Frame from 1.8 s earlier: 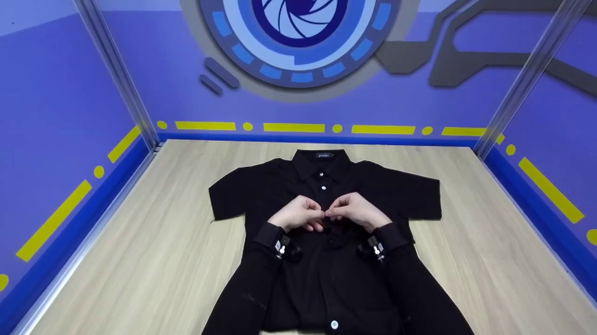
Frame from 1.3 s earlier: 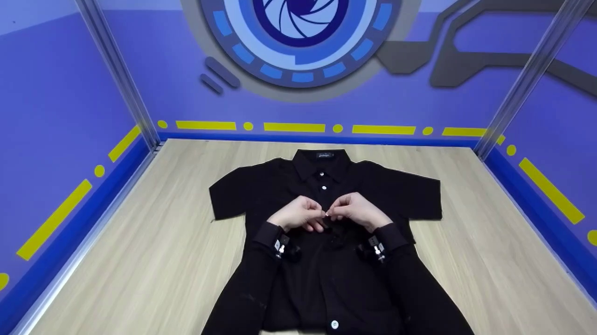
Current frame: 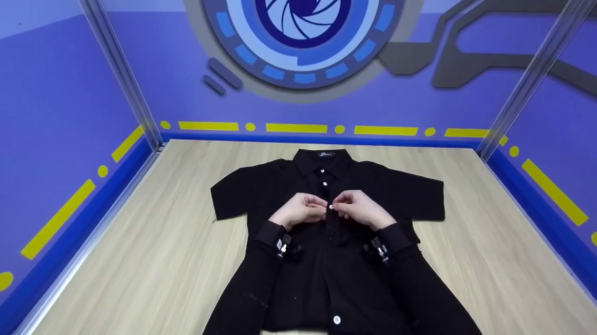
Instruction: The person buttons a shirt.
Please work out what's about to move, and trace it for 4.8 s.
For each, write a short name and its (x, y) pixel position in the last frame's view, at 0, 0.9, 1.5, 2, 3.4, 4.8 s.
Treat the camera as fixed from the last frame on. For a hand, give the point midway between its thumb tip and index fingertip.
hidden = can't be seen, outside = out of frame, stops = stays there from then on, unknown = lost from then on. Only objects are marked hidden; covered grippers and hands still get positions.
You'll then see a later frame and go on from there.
left hand: (330, 213) (329, 206) (330, 224) (336, 239) (334, 228) (334, 228)
right hand: (336, 210) (333, 240) (340, 239) (344, 233) (341, 234) (339, 230)

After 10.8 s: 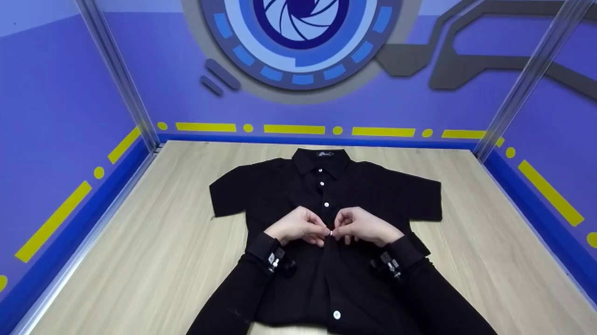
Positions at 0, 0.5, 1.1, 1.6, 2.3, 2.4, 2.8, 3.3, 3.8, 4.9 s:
black short-sleeved button-up shirt: (327, 234) (327, 235) (326, 235) (326, 235) (327, 235) (327, 235) (327, 235) (326, 234) (326, 229) (324, 222)
right hand: (337, 234) (337, 236) (336, 238) (337, 239) (337, 241) (337, 242) (336, 240) (337, 240) (327, 257) (340, 255)

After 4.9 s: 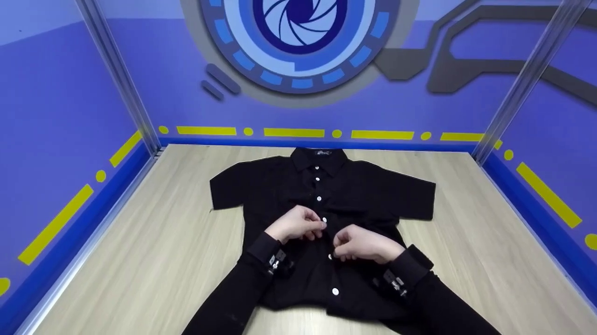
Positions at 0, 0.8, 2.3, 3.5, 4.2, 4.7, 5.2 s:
left hand: (327, 231) (332, 266) (331, 257) stops

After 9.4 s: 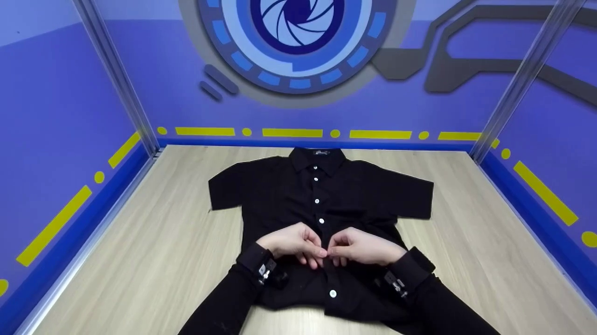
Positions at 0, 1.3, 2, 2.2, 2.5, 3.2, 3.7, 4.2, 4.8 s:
left hand: (327, 259) (325, 258) (325, 259) (326, 259) (327, 258) (327, 259) (328, 259) (327, 258) (303, 232)
right hand: (332, 259) (331, 260) (332, 259) (333, 258) (333, 259) (334, 259) (333, 259) (335, 256) (346, 243)

